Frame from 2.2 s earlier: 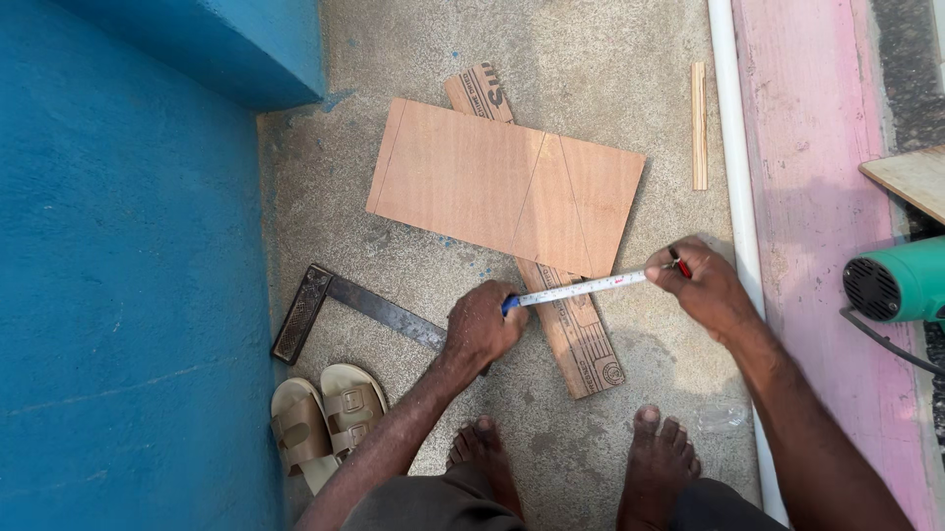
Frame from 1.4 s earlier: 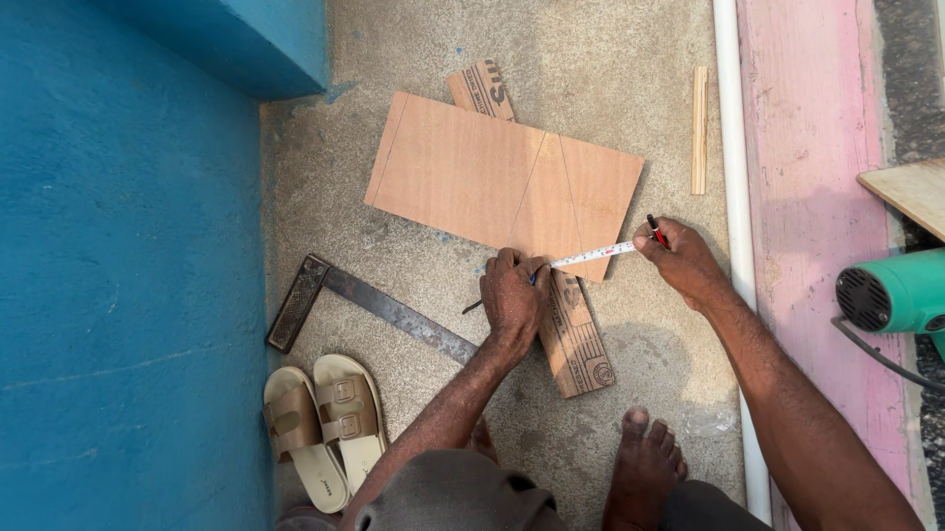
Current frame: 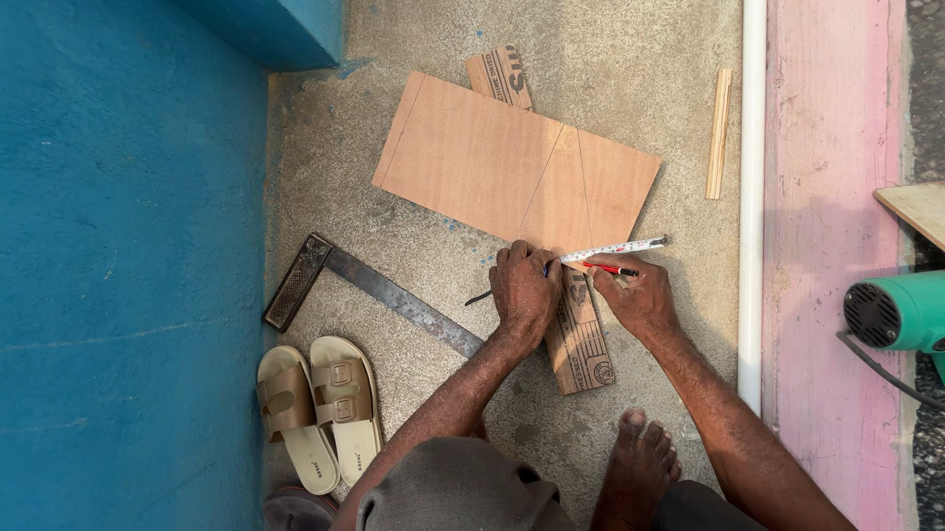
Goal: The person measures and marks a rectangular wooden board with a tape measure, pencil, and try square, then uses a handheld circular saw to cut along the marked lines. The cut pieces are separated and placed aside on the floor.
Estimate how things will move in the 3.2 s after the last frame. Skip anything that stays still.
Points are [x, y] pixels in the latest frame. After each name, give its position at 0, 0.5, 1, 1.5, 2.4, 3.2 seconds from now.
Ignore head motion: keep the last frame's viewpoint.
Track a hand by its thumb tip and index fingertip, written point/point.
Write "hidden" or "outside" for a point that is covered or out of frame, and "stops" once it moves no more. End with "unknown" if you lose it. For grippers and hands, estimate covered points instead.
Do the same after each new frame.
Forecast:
tape measure: [548, 267] [550, 267] [530, 227] [536, 169] [540, 169] [544, 172]
red pencil: [610, 268] [612, 268] [692, 258] [687, 275] [614, 175] [603, 172]
left hand: [557, 264]/[548, 262] [557, 265]/[549, 261] [542, 227]/[532, 224] [545, 174]/[535, 168] stops
right hand: [594, 276]/[592, 264] [592, 275]/[592, 265] [669, 259]/[664, 247] [666, 275]/[661, 263] [598, 183]/[595, 176] [585, 177]/[584, 173]

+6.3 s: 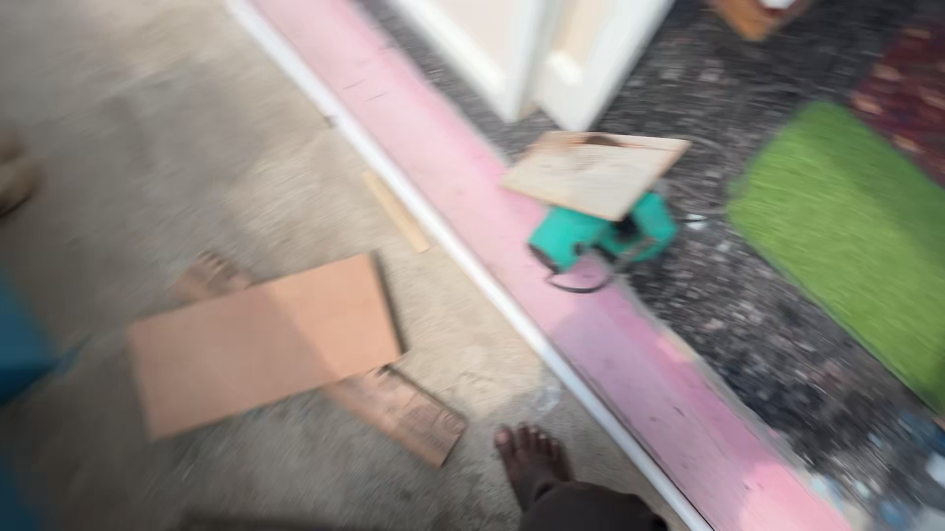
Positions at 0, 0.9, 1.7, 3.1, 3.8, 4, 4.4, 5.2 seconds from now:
red pencil: hidden [490, 266] [404, 402] [396, 390] [396, 390] [396, 390] [397, 390] [407, 387]
brown board with red stamp: hidden [361, 286] [286, 391] stops
left hand: [248, 520]/[211, 494] [304, 336]/[303, 348] [221, 416]/[213, 434] [218, 418]/[235, 431] [217, 413]/[232, 429] [218, 413]/[231, 428] [218, 413]/[233, 428] [337, 375]/[260, 310]
right hand: [531, 422]/[553, 408] [466, 249]/[445, 235] [389, 416]/[404, 389] [385, 399]/[389, 374] [385, 401]/[387, 374] [384, 401]/[386, 374] [385, 401]/[386, 375] [402, 398]/[406, 370]

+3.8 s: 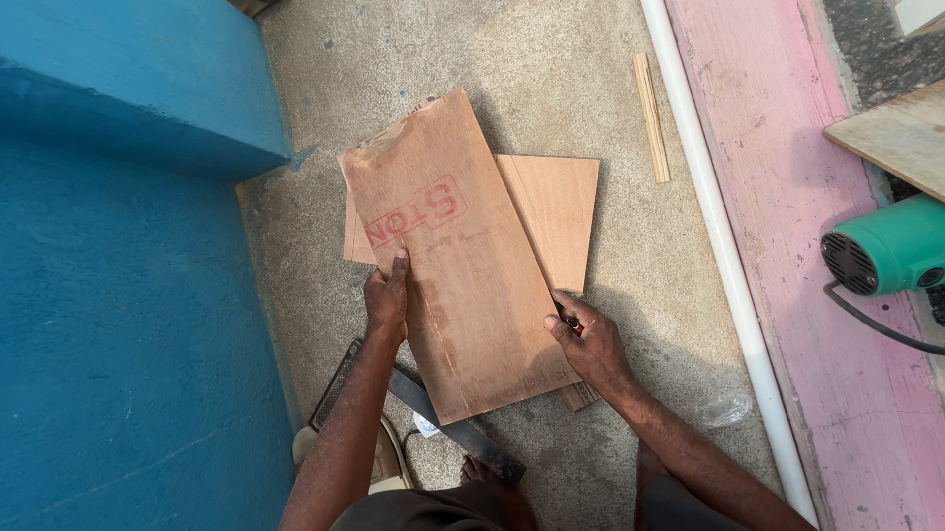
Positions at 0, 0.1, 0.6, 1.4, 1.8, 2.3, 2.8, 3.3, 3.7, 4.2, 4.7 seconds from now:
red pencil: [570, 322] [571, 322] [572, 323] [582, 324] [724, 379] [866, 382] stops
green circular saw: [898, 233] [898, 233] [898, 233] [898, 233] [898, 233] [898, 233] outside [933, 242] [706, 324] [667, 329] [661, 311]
left hand: [401, 253]/[404, 270] [401, 254]/[404, 269] [402, 254]/[405, 269] [513, 273]/[471, 177] [516, 288]/[467, 192] [517, 288]/[477, 194] [535, 297]/[487, 188] stops
right hand: [548, 322]/[557, 295] [548, 322]/[557, 294] [548, 322]/[557, 295] [565, 328]/[577, 300] [713, 391]/[726, 387] [904, 411]/[909, 408] [662, 432]/[675, 417] outside/[938, 261] [721, 366]/[745, 301] [673, 393]/[694, 332] [669, 376]/[688, 316]

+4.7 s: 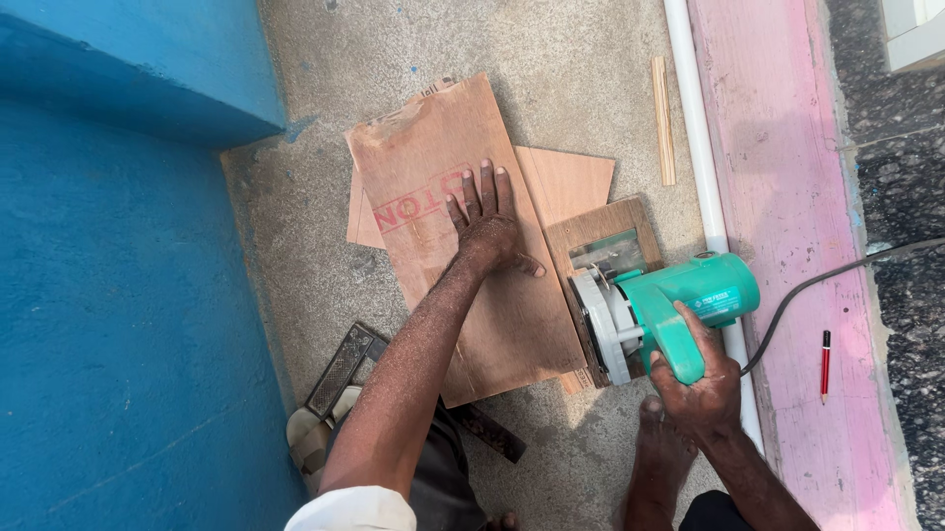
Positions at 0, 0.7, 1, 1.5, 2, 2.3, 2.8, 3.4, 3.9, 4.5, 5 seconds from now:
green circular saw: [661, 304] [742, 325] [714, 323] [665, 312] [659, 293] [653, 280] [641, 248] [623, 201] [604, 151] [633, 80] outside
right hand: [659, 360]/[679, 307] [758, 378]/[800, 327] [727, 376]/[759, 325] [663, 373]/[685, 320] [653, 350]/[677, 303] [645, 334]/[670, 288] [636, 301]/[660, 256] [622, 255]/[642, 210] [605, 197]/[628, 150] [645, 97]/[682, 46] [849, 391]/[862, 378]

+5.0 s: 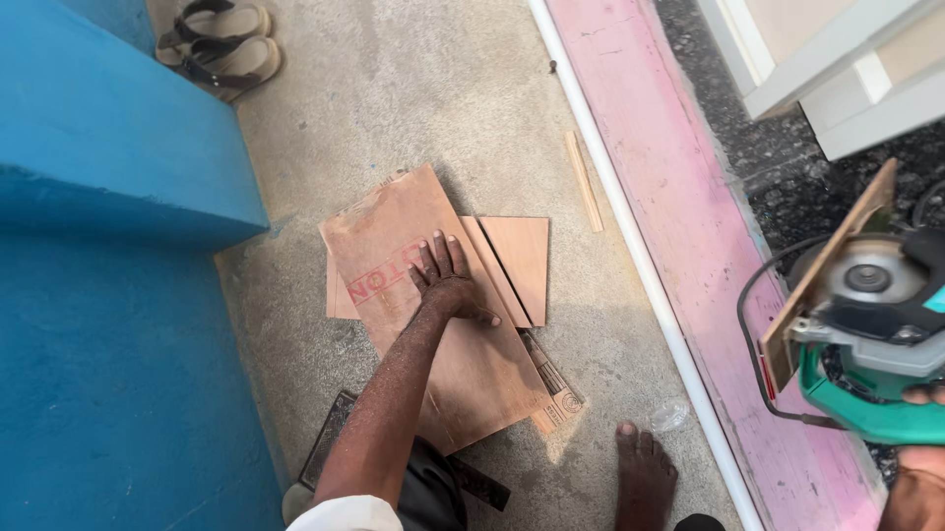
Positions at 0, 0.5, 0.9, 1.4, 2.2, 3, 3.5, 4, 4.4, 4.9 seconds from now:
light plywood board with pencil lines: [337, 288] [337, 288] [337, 288] [337, 288] [337, 288] [434, 262] [479, 284] [480, 282] [478, 294] [478, 294]
metal try square: [331, 432] [331, 432] [331, 432] [331, 432] [331, 432] [331, 432] [331, 432] [433, 448] [509, 462] [487, 312]
brown board with red stamp: [436, 310] [436, 315] [433, 311] [367, 318] [315, 313] stops
green circular saw: [871, 324] [899, 361] [899, 372] [899, 372] [899, 372] hidden hidden hidden hidden hidden
wedge-shaped plywood piece: [523, 261] [523, 261] [523, 261] [523, 261] [638, 204] [690, 199] stops
left hand: [498, 326]/[448, 239] [486, 318]/[440, 233] [545, 396]/[534, 371] [481, 390]/[439, 405] [405, 387]/[388, 402] [377, 371]/[346, 325] [368, 355]/[347, 325] [402, 437]/[416, 409] [481, 442]/[488, 432] [417, 339]/[385, 290]
right hand: [798, 389]/[808, 375] [624, 452]/[627, 430] [627, 452]/[629, 426] [603, 337]/[615, 308] [657, 258]/[659, 228] [501, 296]/[515, 270] [582, 246]/[577, 236] [585, 238]/[589, 216] [552, 459]/[539, 422] [568, 395]/[556, 402]

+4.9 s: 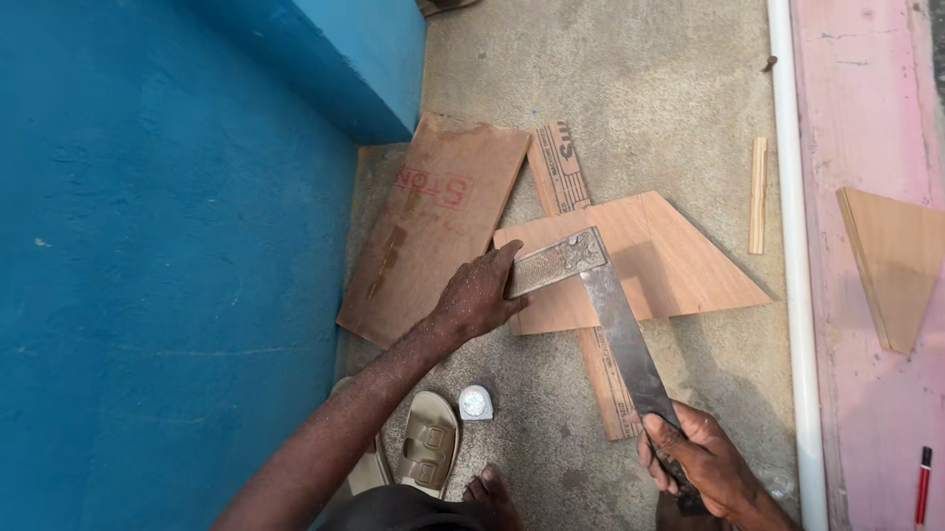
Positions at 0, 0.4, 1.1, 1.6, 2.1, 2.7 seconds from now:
light plywood board with pencil lines: [628, 260] [628, 260] [610, 261] [600, 269] [580, 259] [579, 260]
metal try square: [607, 295] [594, 400] stops
brown board with red stamp: [431, 229] [431, 229] [418, 174] [318, 246] [313, 241] [308, 247]
left hand: [521, 297]/[510, 237] [543, 415]/[522, 381] [403, 306]/[387, 284] [287, 327]/[263, 302] [277, 320]/[252, 290] [417, 310]/[411, 286]
right hand: [653, 420]/[632, 424] [679, 406]/[684, 401] [670, 302]/[665, 306] [673, 312]/[666, 299] [644, 292]/[646, 302] [651, 483]/[668, 458]

